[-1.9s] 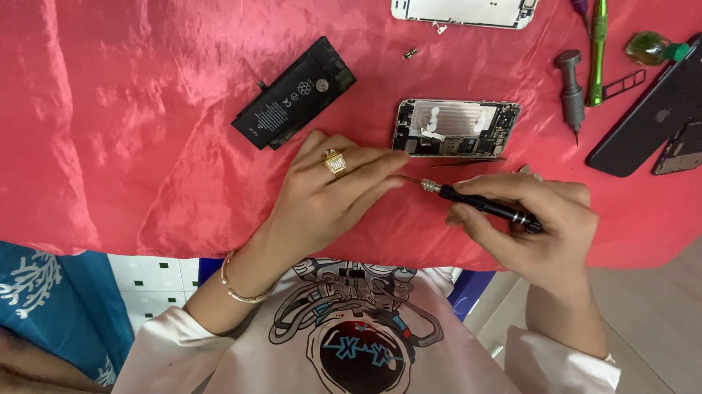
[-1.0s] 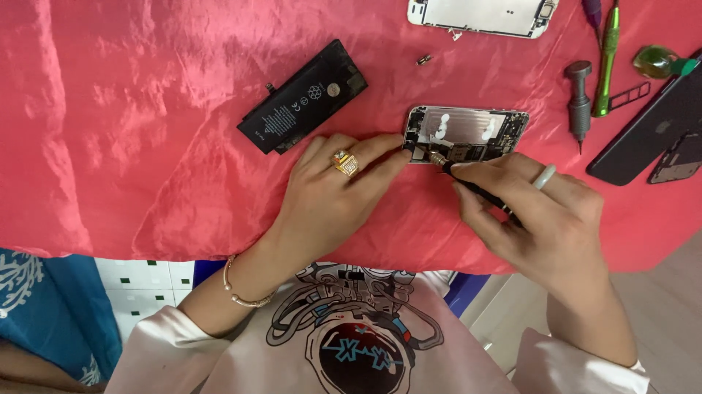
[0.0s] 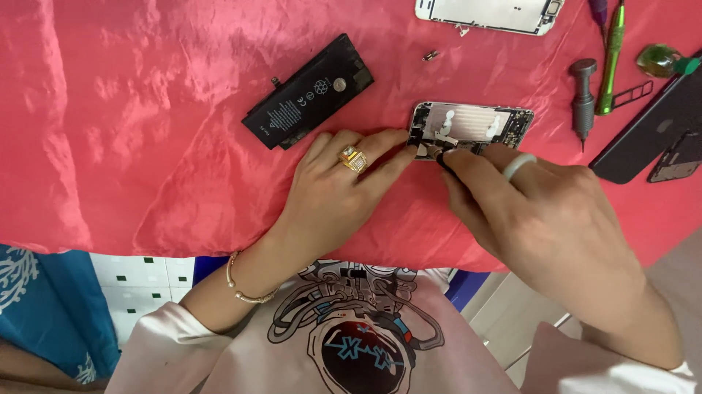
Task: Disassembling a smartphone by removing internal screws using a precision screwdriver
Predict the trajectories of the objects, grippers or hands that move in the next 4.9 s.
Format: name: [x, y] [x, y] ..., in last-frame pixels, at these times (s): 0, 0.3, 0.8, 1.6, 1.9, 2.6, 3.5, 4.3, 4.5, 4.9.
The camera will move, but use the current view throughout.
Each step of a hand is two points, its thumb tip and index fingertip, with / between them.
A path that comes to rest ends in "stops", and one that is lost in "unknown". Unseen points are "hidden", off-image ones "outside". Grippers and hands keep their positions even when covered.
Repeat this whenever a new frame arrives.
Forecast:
black precision screwdriver: [457, 175] [442, 174] [432, 166] [436, 168] [438, 167] [435, 164] [429, 163] [587, 168] [597, 137] [548, 170]
left hand: [379, 155]/[412, 148] [377, 160]/[406, 147] [374, 160]/[398, 149] [370, 159]/[396, 149] [369, 158]/[395, 148] [379, 160]/[391, 158] [369, 158]/[385, 153] [414, 189]/[410, 143] [426, 184]/[433, 100] [432, 172]/[434, 106]
right hand: [450, 175]/[459, 158] [436, 179]/[447, 157] [429, 171]/[457, 167] [428, 166]/[466, 168] [430, 168]/[469, 172] [424, 162]/[475, 180] [428, 164]/[445, 166] [573, 161]/[580, 156] [581, 123]/[589, 118] [528, 156]/[527, 158]

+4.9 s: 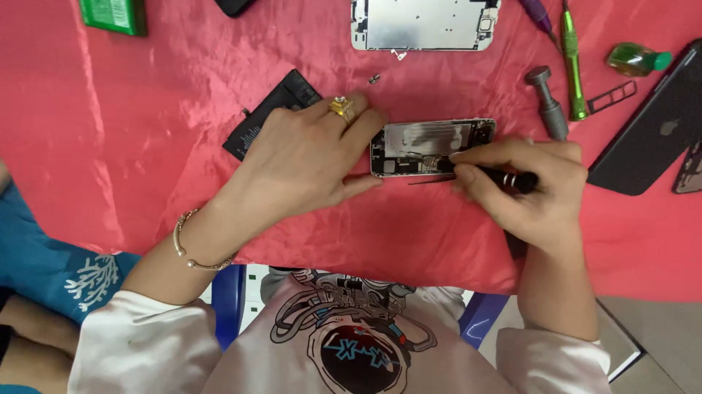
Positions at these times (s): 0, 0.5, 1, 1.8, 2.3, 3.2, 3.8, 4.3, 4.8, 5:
black precision screwdriver: [480, 172] [470, 169] [471, 161] [482, 162] [490, 181] [478, 179] [464, 190] [462, 188] [465, 189] [469, 191]
left hand: [383, 179]/[373, 119] [376, 168]/[371, 116] [376, 169]/[371, 115] [382, 143]/[380, 110] [402, 156]/[402, 155] [397, 154]/[392, 152] [398, 141]/[386, 147] [390, 131]/[387, 143] [388, 132]/[389, 149] [389, 137]/[390, 152]
right hand: [459, 160]/[460, 162] [445, 161]/[448, 157] [451, 151]/[454, 145] [463, 150]/[463, 144] [471, 169]/[466, 162] [457, 170]/[456, 166] [439, 184]/[452, 171] [434, 184]/[443, 173] [435, 187]/[447, 173] [439, 186]/[449, 174]

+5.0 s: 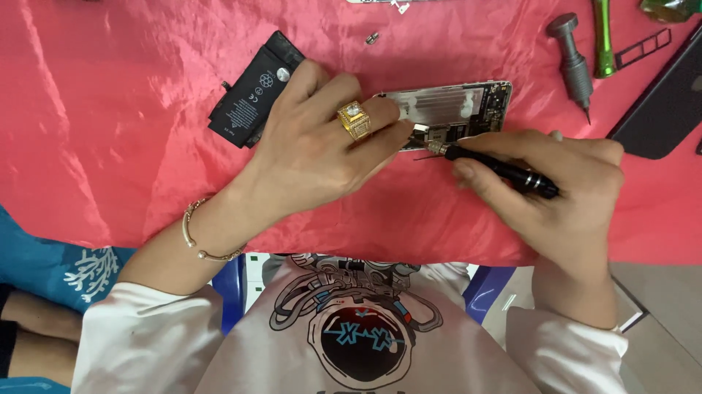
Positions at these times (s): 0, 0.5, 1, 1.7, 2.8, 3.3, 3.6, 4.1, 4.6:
black precision screwdriver: [489, 165] [518, 160] [531, 160] [540, 160] [527, 161] [519, 170] [503, 166] [492, 163] [484, 170]
left hand: [398, 106]/[398, 125] [414, 109]/[403, 108] [428, 113]/[415, 124] [429, 116]/[430, 126] [430, 126]/[426, 124] [424, 114]/[418, 122] [422, 115]/[409, 126] [416, 113]/[396, 128] [413, 120]/[397, 134]
right hand: [454, 161]/[466, 146] [481, 153]/[496, 143] [502, 152]/[513, 147] [510, 152]/[523, 149] [494, 153]/[506, 146] [490, 163]/[495, 150] [475, 160]/[482, 151] [470, 157]/[473, 147] [464, 165]/[469, 148]

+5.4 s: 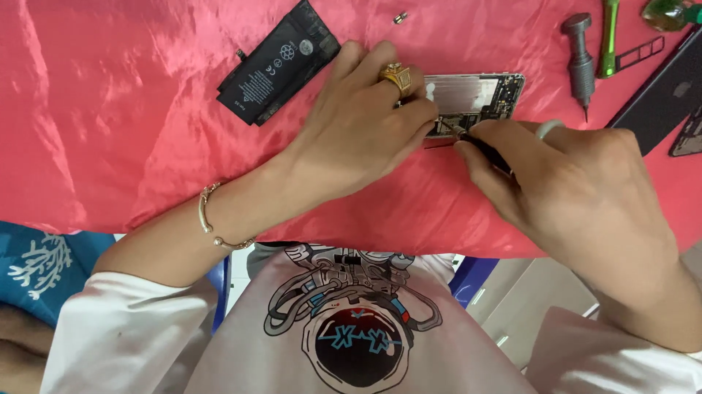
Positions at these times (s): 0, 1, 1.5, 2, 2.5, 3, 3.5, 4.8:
black precision screwdriver: [486, 150] [482, 148] [481, 146] [479, 154] [507, 160] [499, 156] stops
left hand: [437, 105]/[409, 116] [425, 106]/[405, 119] [418, 105]/[402, 121] [417, 101]/[399, 119] [434, 103]/[413, 113] stops
right hand: [471, 146]/[490, 135] [465, 140]/[503, 144] [467, 135]/[505, 149] [457, 163]/[459, 127] [488, 155]/[494, 133] [481, 150]/[482, 131] [480, 151]/[480, 130] [476, 150]/[473, 131]

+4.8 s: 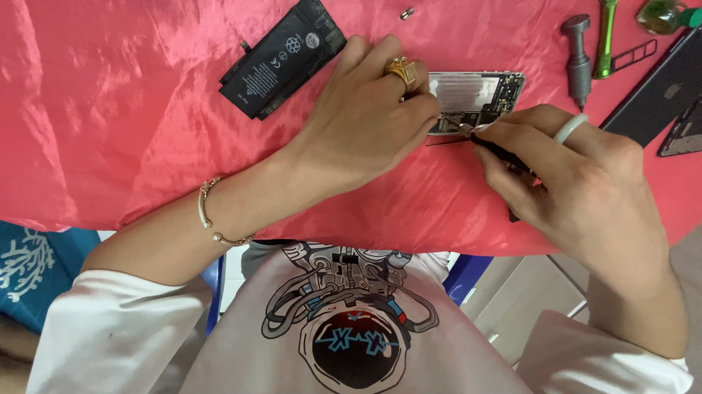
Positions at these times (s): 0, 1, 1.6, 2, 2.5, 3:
black precision screwdriver: [499, 151] [491, 152] [489, 146] [488, 146] [482, 146] [477, 150]
left hand: [437, 103]/[415, 114] [433, 100]/[410, 117] [425, 99]/[407, 117] [425, 97]/[409, 116] [419, 96]/[406, 118] [416, 100]/[400, 116]
right hand: [480, 147]/[478, 128] [471, 142]/[475, 125] [469, 143]/[493, 134] [473, 153]/[488, 125] [471, 149]/[490, 123] [468, 148]/[472, 125]

